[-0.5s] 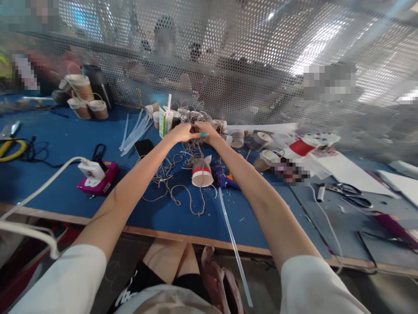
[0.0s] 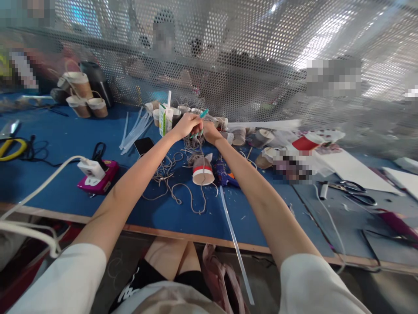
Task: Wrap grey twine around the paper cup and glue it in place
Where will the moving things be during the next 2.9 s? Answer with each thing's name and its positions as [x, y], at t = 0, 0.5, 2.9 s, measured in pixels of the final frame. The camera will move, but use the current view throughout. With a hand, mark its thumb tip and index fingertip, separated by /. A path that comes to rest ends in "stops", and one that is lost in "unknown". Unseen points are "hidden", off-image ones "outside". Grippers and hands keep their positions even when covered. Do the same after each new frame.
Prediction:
tangled bundle of grey twine: [195, 140] hidden [200, 131]

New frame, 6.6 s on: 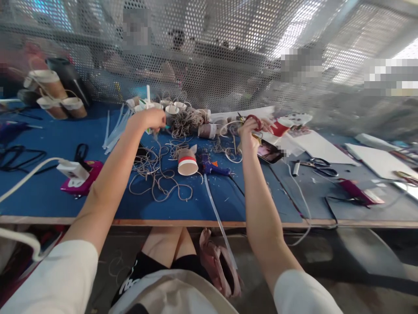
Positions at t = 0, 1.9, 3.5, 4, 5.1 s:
loose length of grey twine: [155, 174] [162, 180] [157, 173] stops
scissors with red and yellow handles: [253, 127] [251, 130] [203, 131] [197, 128] [196, 127]
left hand: [164, 128]/[163, 131] [239, 118]/[235, 115] [167, 112]/[168, 119] [173, 112]/[172, 117] [177, 109]/[172, 115]
right hand: [250, 130]/[244, 128] [234, 131]/[228, 137] [193, 113]/[194, 138] [194, 109]/[193, 132] [194, 106]/[195, 127]

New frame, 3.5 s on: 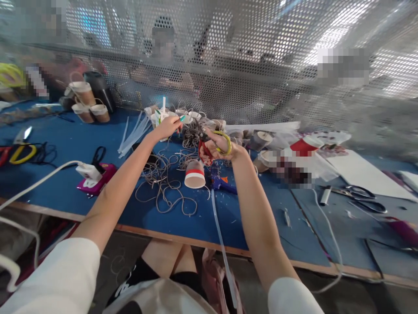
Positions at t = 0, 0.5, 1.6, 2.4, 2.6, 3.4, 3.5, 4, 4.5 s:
scissors with red and yellow handles: [213, 145] [207, 141] [206, 140] [204, 138] [204, 138] [229, 137] [235, 139] [238, 156] [240, 173]
left hand: [179, 123]/[179, 129] [185, 123]/[183, 128] [188, 121]/[182, 127] [190, 112]/[180, 123] [191, 113]/[181, 125] [182, 130]/[183, 137] [191, 135]/[192, 143] [193, 136]/[192, 135] [190, 129]/[189, 133]
right hand: [204, 125]/[203, 151] [206, 122]/[202, 145] [206, 119]/[205, 140] [206, 116]/[201, 139] [206, 116]/[201, 139] [219, 121]/[221, 137] [220, 125]/[224, 141] [227, 156]/[234, 161] [237, 170]/[240, 167]

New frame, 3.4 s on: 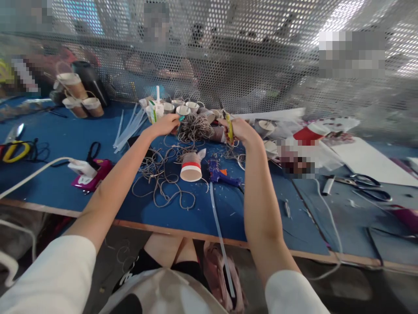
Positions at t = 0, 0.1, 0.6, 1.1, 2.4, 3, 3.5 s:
tangled bundle of grey twine: [193, 129] [193, 129] [193, 129] [193, 129] [193, 120] [199, 119] [199, 119]
scissors with red and yellow handles: [228, 127] [234, 129] [238, 148] [240, 166] stops
left hand: [179, 121]/[180, 129] [188, 127]/[191, 135] [191, 128]/[191, 127] [187, 120]/[187, 125] unknown
right hand: [218, 110]/[219, 127] [219, 114]/[224, 131] [226, 147]/[234, 153] [238, 162]/[241, 158] [192, 127]/[198, 130] [200, 130]/[200, 133] [187, 126]/[181, 143]

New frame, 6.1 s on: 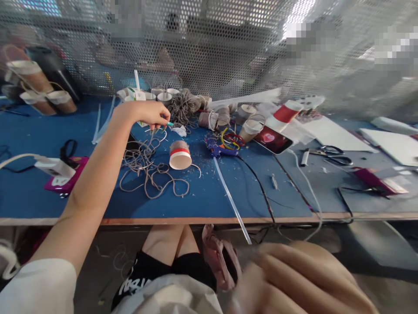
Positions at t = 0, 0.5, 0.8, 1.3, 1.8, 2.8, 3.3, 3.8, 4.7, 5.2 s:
loose length of grey twine: [147, 166] [138, 157] [143, 165] [144, 163] [144, 163] [142, 160] stops
blue hot glue gun with glue stick: [220, 147] [220, 147] [220, 147] [220, 147] [220, 147] [220, 147] [215, 148] [214, 149] [220, 137] [224, 139]
left hand: [164, 124]/[162, 129] [206, 133]/[201, 143] [201, 167]/[200, 164] [195, 174]/[206, 158] [187, 165]/[176, 136] [179, 157]/[180, 136] [187, 167]/[178, 141] [186, 164]/[177, 140] [183, 164]/[177, 139] [184, 162]/[175, 137]

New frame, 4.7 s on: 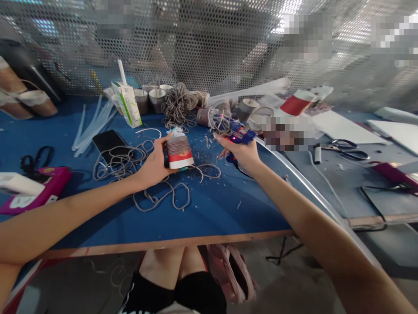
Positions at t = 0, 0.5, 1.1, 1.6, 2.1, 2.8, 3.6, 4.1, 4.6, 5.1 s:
red and white paper cup wrapped in twine: [179, 151] [179, 149] [174, 145] [174, 146] [174, 146] [173, 145] [177, 147] stops
blue hot glue gun with glue stick: [235, 132] [229, 136] [230, 139] [243, 142] [237, 136] [234, 130] [229, 160] [220, 164] stops
left hand: [180, 169]/[172, 140] [182, 166]/[169, 137] [180, 160]/[167, 130] [177, 161]/[166, 131] [178, 161]/[164, 132] [177, 161]/[164, 133] [185, 162]/[171, 134] [186, 164]/[175, 135] stops
right hand: [214, 136]/[222, 141] [215, 138]/[224, 142] [208, 143]/[216, 150] [223, 146]/[230, 148] [212, 135]/[219, 147] [210, 139]/[217, 147] [215, 166]/[224, 168] [209, 171]/[216, 173] stops

